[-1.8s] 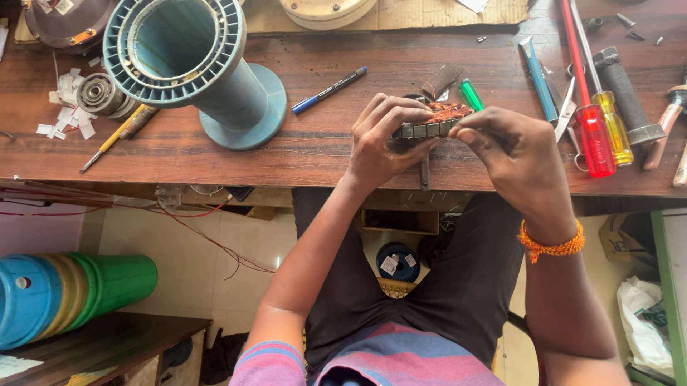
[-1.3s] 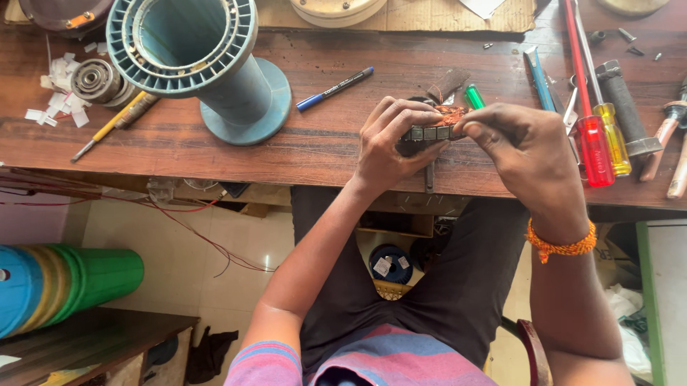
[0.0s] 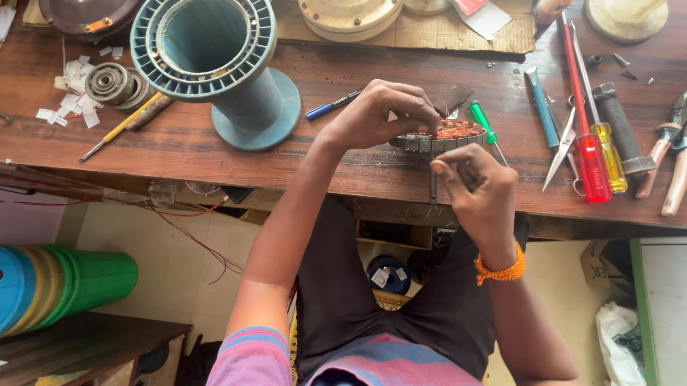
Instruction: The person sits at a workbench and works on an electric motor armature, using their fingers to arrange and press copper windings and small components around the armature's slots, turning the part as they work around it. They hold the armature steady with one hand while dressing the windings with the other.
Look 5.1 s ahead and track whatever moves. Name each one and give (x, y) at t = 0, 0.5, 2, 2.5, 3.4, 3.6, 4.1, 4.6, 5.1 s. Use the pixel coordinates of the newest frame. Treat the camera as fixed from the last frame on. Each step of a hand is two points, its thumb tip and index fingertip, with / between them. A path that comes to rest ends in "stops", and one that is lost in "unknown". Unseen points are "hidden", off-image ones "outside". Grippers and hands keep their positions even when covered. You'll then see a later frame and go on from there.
left hand: (427, 133)/(438, 124) (436, 152)/(427, 130) (450, 125)/(442, 113) (446, 124)/(449, 114) (424, 132)/(434, 126) (424, 134)/(434, 125) (446, 160)/(443, 124) (450, 153)/(445, 128) (453, 135)/(446, 113)
right hand: (436, 164)/(443, 165) (456, 159)/(462, 164) (449, 104)/(458, 99) (445, 104)/(457, 100) (424, 170)/(431, 173) (425, 171)/(434, 174) (457, 159)/(463, 158) (467, 139)/(468, 126) (451, 115)/(466, 110)

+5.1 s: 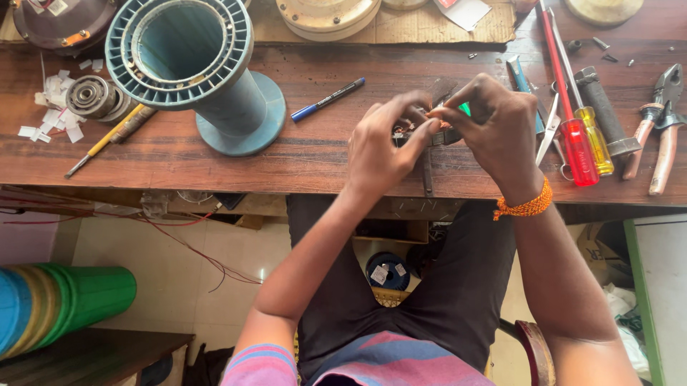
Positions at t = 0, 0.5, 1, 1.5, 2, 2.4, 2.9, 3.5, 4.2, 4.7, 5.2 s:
left hand: (439, 128)/(431, 106) (416, 126)/(424, 120) (417, 134)/(427, 121) (433, 148)/(429, 123) (436, 146)/(429, 120) (436, 115)/(439, 92) (433, 121)/(439, 108) (411, 132)/(421, 123) (433, 159)/(428, 125) (433, 148)/(423, 125) (436, 140)/(423, 124)
right hand: (436, 108)/(451, 103) (427, 149)/(435, 143) (425, 169)/(433, 172) (463, 149)/(469, 147) (442, 115)/(445, 106) (434, 99)/(449, 93) (429, 101)/(444, 98) (420, 161)/(428, 161) (442, 168)/(447, 167) (453, 126)/(458, 119) (431, 106)/(434, 99)

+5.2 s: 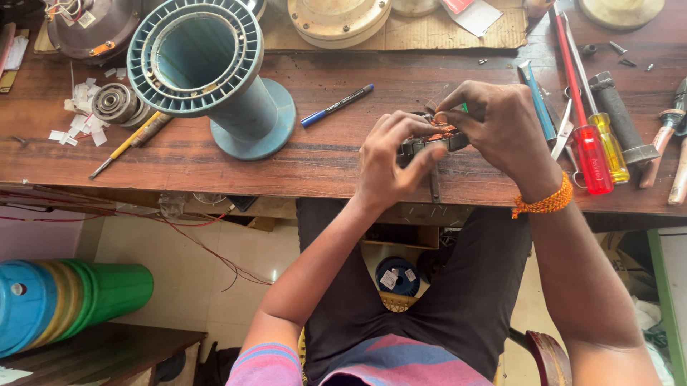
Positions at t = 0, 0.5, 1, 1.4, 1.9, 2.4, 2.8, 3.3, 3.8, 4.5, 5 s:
left hand: (445, 146)/(433, 130) (439, 125)/(446, 117) (423, 142)/(429, 130) (439, 146)/(429, 126) (442, 158)/(439, 129) (446, 156)/(441, 127) (451, 155)/(441, 129) (447, 117)/(449, 110) (422, 140)/(432, 129) (451, 158)/(450, 123) (436, 156)/(436, 131)
right hand: (441, 112)/(444, 105) (438, 114)/(453, 110) (426, 169)/(438, 173) (440, 173)/(453, 177) (478, 168)/(480, 162) (454, 116)/(453, 107) (446, 111)/(452, 102) (447, 102)/(458, 94) (431, 166)/(441, 169) (461, 151)/(469, 156) (473, 150)/(481, 143)

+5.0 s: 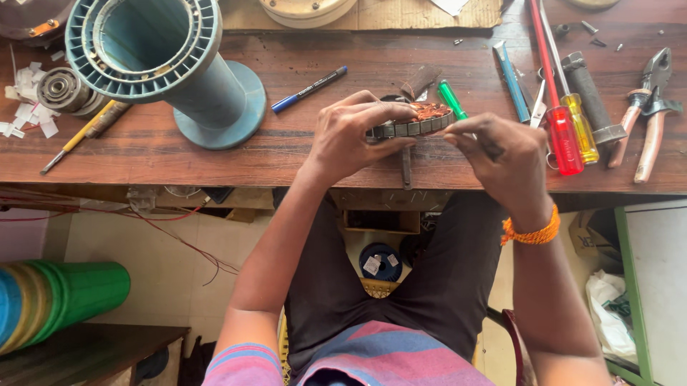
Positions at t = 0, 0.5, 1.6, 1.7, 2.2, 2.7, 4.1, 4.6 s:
left hand: (412, 140)/(412, 114) (423, 141)/(420, 113) (437, 143)/(429, 113) (437, 143)/(429, 114) (434, 141)/(429, 114) (437, 106)/(434, 91) (415, 142)/(422, 114) (423, 116)/(412, 103)
right hand: (449, 133)/(456, 126) (433, 108)/(441, 103) (469, 151)/(474, 145) (474, 138)/(479, 134) (441, 97)/(450, 92) (429, 90)/(451, 80) (443, 121)/(446, 115) (420, 96)/(433, 89)

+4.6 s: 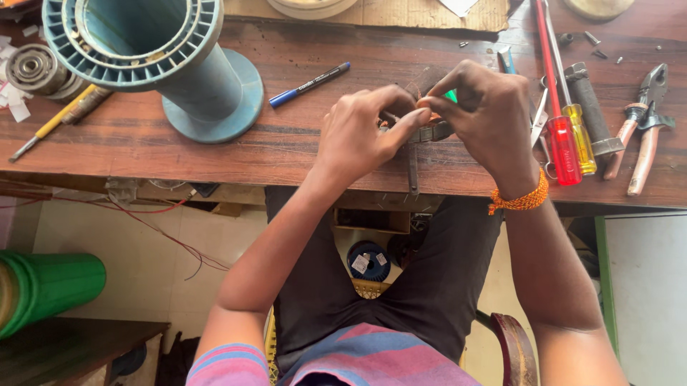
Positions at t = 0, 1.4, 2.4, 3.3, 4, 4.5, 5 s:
left hand: (427, 118)/(415, 103) (422, 146)/(421, 117) (404, 130)/(410, 118) (424, 147)/(419, 123) (427, 114)/(428, 109) (408, 130)/(412, 119) (428, 150)/(430, 119)
right hand: (424, 97)/(438, 91) (454, 126)/(457, 124) (414, 151)/(423, 146) (454, 128)/(460, 125) (433, 102)/(447, 99) (412, 159)/(419, 159) (457, 146)/(465, 146)

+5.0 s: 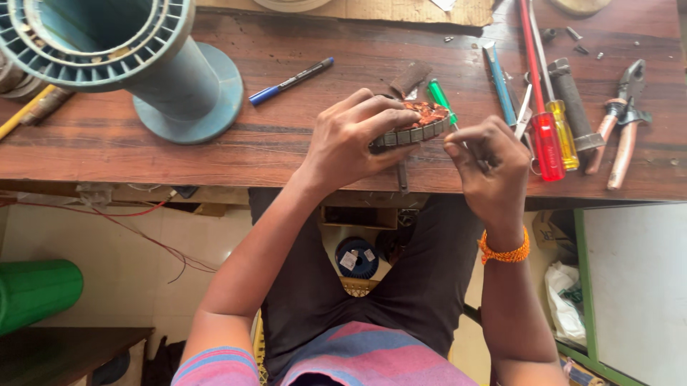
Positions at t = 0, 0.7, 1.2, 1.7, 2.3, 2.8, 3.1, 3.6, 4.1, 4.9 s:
left hand: (414, 147)/(416, 115) (417, 122)/(412, 100) (397, 121)/(407, 109) (403, 147)/(403, 113) (411, 146)/(409, 111) (419, 105)/(421, 94) (391, 126)/(400, 113) (389, 120)/(397, 110) (386, 133)/(390, 112) (393, 149)/(402, 115)
right hand: (444, 143)/(451, 143) (410, 91)/(423, 85) (407, 144)/(416, 139) (417, 160)/(422, 164) (426, 112)/(428, 103) (421, 79)/(443, 78) (403, 150)/(412, 146) (398, 150)/(403, 153) (399, 158)/(398, 158) (430, 123)/(436, 117)

